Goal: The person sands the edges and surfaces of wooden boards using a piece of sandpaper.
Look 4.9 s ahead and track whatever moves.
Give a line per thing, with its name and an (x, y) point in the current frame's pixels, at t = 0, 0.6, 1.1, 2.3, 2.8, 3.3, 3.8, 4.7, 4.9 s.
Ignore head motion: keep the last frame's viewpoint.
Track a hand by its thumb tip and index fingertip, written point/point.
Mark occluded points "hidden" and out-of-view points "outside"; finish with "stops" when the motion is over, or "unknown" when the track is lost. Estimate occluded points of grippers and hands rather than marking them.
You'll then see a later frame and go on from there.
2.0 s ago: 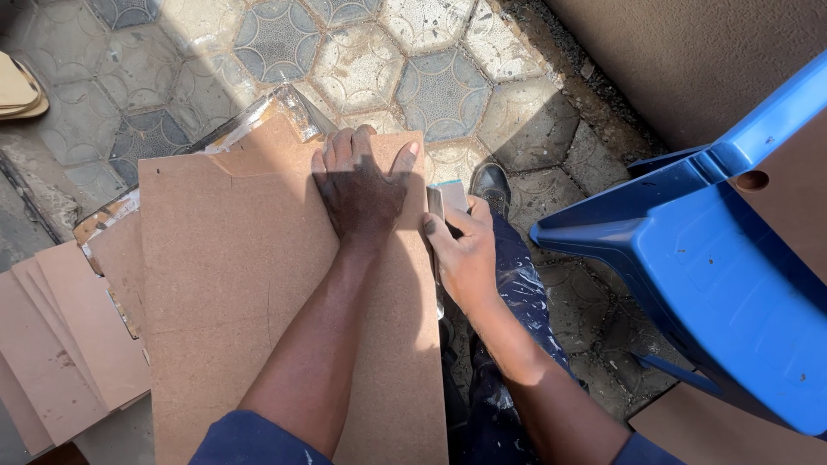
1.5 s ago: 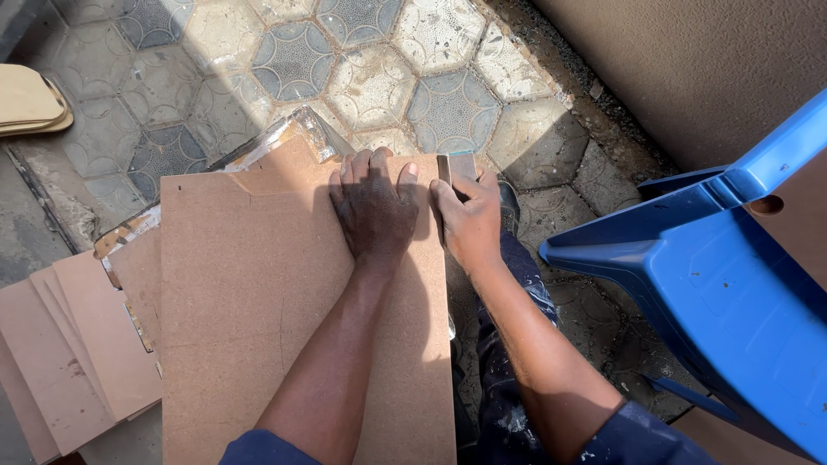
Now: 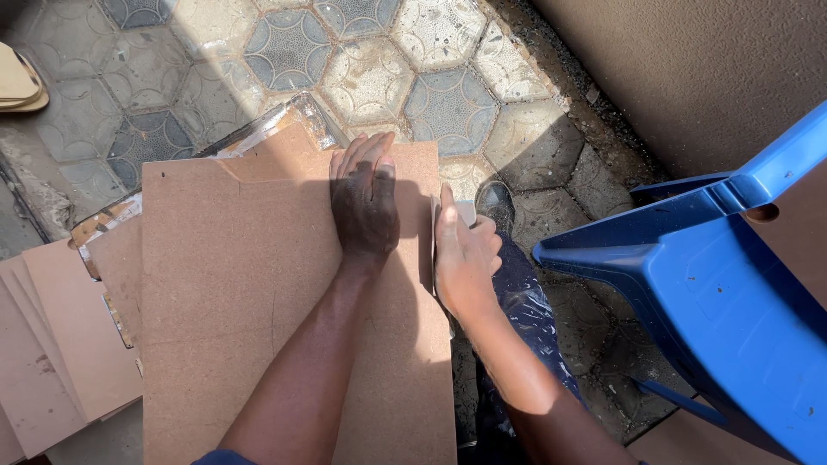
large brown fibreboard panel: (297, 329) (294, 331) (298, 341) (302, 335) (300, 331) (302, 313) (302, 307) (300, 321) (300, 313)
folded piece of sandpaper: (452, 226) (429, 247) (451, 261) (466, 311) (461, 283) (457, 263) (448, 222) (450, 265) (449, 257)
left hand: (384, 156)/(391, 133) (390, 173)/(388, 133) (400, 177)/(398, 141) (421, 221)/(402, 187) (419, 218)/(400, 187) (406, 195)/(388, 166) (412, 196)/(389, 167) (397, 165)/(388, 160) (399, 127)/(361, 107)
right hand: (450, 208)/(449, 189) (418, 225)/(459, 193) (448, 214)/(418, 223) (439, 306)/(433, 271) (437, 271)/(429, 252) (450, 256)/(449, 255) (434, 214)/(426, 228) (432, 269)/(427, 249) (435, 256)/(430, 241)

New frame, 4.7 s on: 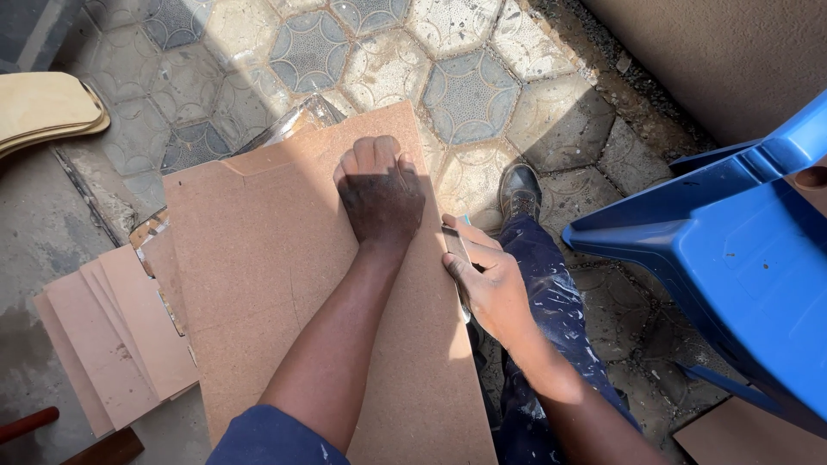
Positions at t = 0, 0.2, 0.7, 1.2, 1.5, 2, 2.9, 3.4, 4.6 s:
large brown fibreboard panel: (320, 310) (320, 303) (317, 298) (316, 298) (315, 294) (313, 292) (310, 303) stops
folded piece of sandpaper: (456, 252) (456, 245) (443, 187) (441, 185) (436, 159) (450, 228) (433, 109) (428, 119) (440, 196)
left hand: (404, 158)/(396, 153) (403, 120)/(366, 104) (406, 124)/(368, 107) (408, 126)/(372, 109) (412, 131)/(376, 109) (404, 127)/(375, 110) (400, 132)/(372, 109) (400, 127)/(373, 109) (408, 201)/(382, 171)
right hand: (439, 257)/(433, 238) (442, 244)/(438, 230) (417, 180)/(411, 184) (420, 174)/(408, 178) (428, 151)/(422, 135) (438, 226)/(433, 214) (425, 80)/(414, 88) (425, 136)/(419, 121) (427, 196)/(436, 219)

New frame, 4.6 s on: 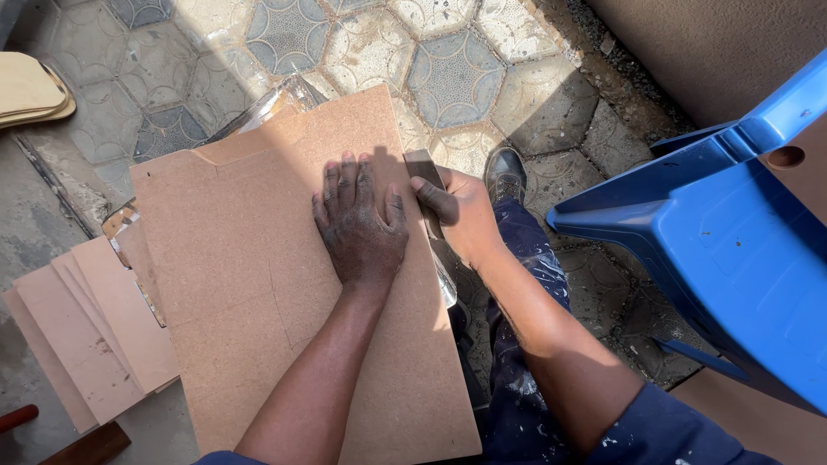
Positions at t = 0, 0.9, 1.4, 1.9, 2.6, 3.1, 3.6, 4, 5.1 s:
large brown fibreboard panel: (297, 291) (294, 289) (296, 287) (290, 300) (284, 298) (297, 283) (294, 334) (293, 328) (309, 288)
folded piece of sandpaper: (424, 181) (451, 271) (439, 252) (429, 242) (418, 177) (439, 316) (481, 336) (484, 383) (410, 201)
left hand: (392, 187)/(365, 156) (398, 181)/(374, 155) (391, 173)/(368, 150) (336, 195)/(343, 157) (367, 197)/(338, 157) (408, 304)/(405, 268) (492, 433)/(436, 360) (478, 410)/(460, 341) (402, 195)/(367, 163)
right hand: (412, 181)/(420, 205) (436, 288)/(430, 272) (416, 265)/(412, 234) (379, 268)/(374, 223) (372, 199)/(379, 152) (411, 333)/(470, 252) (480, 327)/(492, 306) (489, 374)/(503, 359) (429, 205)/(415, 193)

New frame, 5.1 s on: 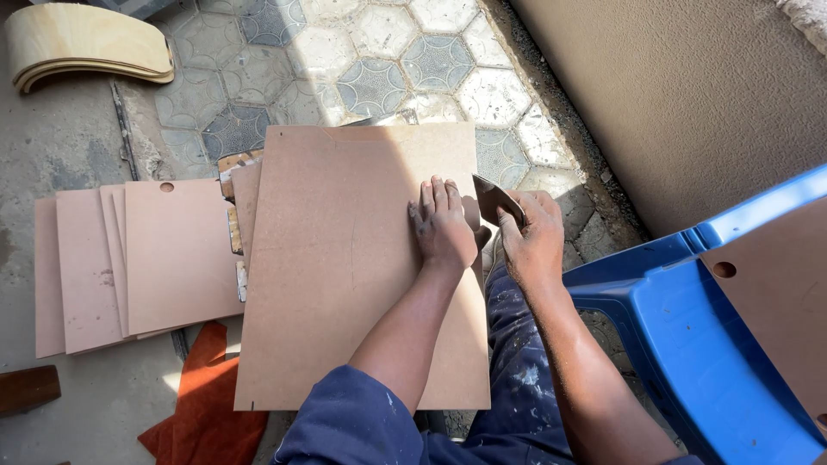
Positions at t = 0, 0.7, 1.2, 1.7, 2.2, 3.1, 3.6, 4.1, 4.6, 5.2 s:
large brown fibreboard panel: (367, 261) (362, 267) (331, 239) (330, 242) (323, 260) (323, 263) (328, 259) (326, 251) (326, 247) (333, 242)
folded piece of sandpaper: (495, 203) (471, 165) (489, 209) (500, 213) (509, 247) (487, 287) (480, 286) (484, 280) (490, 288) (497, 294)
left hand: (465, 213)/(449, 182) (466, 159)/(454, 130) (486, 213)/(498, 184) (478, 239)/(490, 212) (478, 290)/(481, 271) (461, 272)/(466, 277) (439, 266)/(441, 244) (440, 245)/(440, 229) (462, 252)/(441, 233) (458, 242)/(442, 224)
right hand: (506, 209)/(501, 197) (483, 190)/(475, 160) (488, 224)/(490, 201) (507, 214)/(501, 206) (518, 232)/(527, 214) (490, 268)/(506, 265) (463, 288)/(493, 269) (462, 295)/(475, 257) (481, 312)/(481, 278) (479, 312)/(481, 278)

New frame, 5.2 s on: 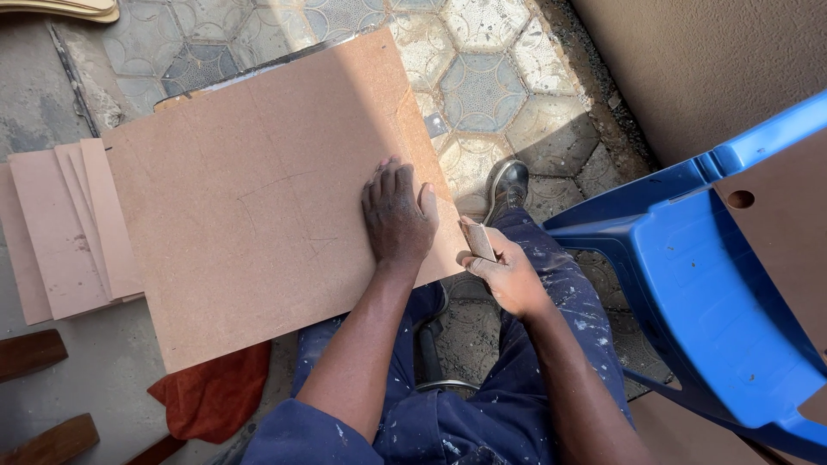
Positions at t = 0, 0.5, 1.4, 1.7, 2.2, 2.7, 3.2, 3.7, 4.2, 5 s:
large brown fibreboard panel: (284, 196) (288, 197) (298, 180) (299, 180) (294, 183) (300, 185) (302, 194) (319, 191) (288, 211) (344, 154)
folded piece of sandpaper: (478, 242) (483, 252) (456, 216) (462, 221) (463, 252) (495, 222) (505, 219) (434, 247) (334, 288) (384, 222)
left hand: (430, 186)/(411, 167) (435, 203)/(413, 164) (423, 189)/(392, 150) (424, 190)/(394, 151) (426, 191)/(396, 152) (446, 221)/(411, 172) (459, 233)/(435, 201) (420, 225)/(417, 206) (226, 279)/(151, 280) (366, 268)/(367, 282)
right hand: (459, 262)/(460, 225) (473, 272)/(469, 237) (444, 214)/(449, 198) (427, 208)/(436, 193) (455, 250)/(467, 229) (492, 196)/(470, 201) (492, 208)/(477, 194) (430, 267)/(409, 234) (323, 317)/(290, 292) (356, 253)/(351, 216)

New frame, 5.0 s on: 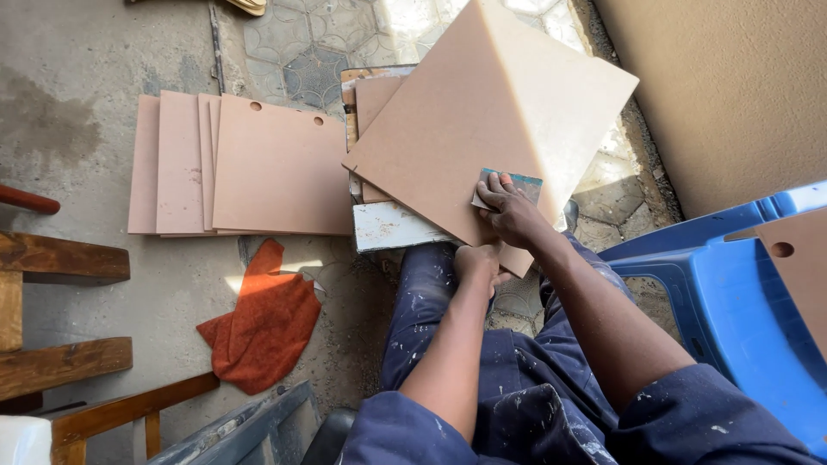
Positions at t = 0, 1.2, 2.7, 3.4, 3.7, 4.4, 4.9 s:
large brown fibreboard panel: (491, 132) (485, 142) (467, 151) (484, 146) (495, 140) (489, 139) (495, 134)
folded piece of sandpaper: (508, 191) (545, 219) (537, 213) (593, 229) (596, 233) (598, 222) (592, 244)
left hand: (479, 228)/(465, 247) (469, 223)/(480, 235) (515, 248)/(522, 248) (573, 211)/(571, 183) (582, 183)/(555, 146) stops
right hand: (479, 211)/(478, 183) (528, 246)/(513, 219) (510, 247)/(509, 207) (585, 238)/(599, 216) (581, 232)/(586, 222) (599, 213)/(595, 210) (590, 238)/(590, 233)

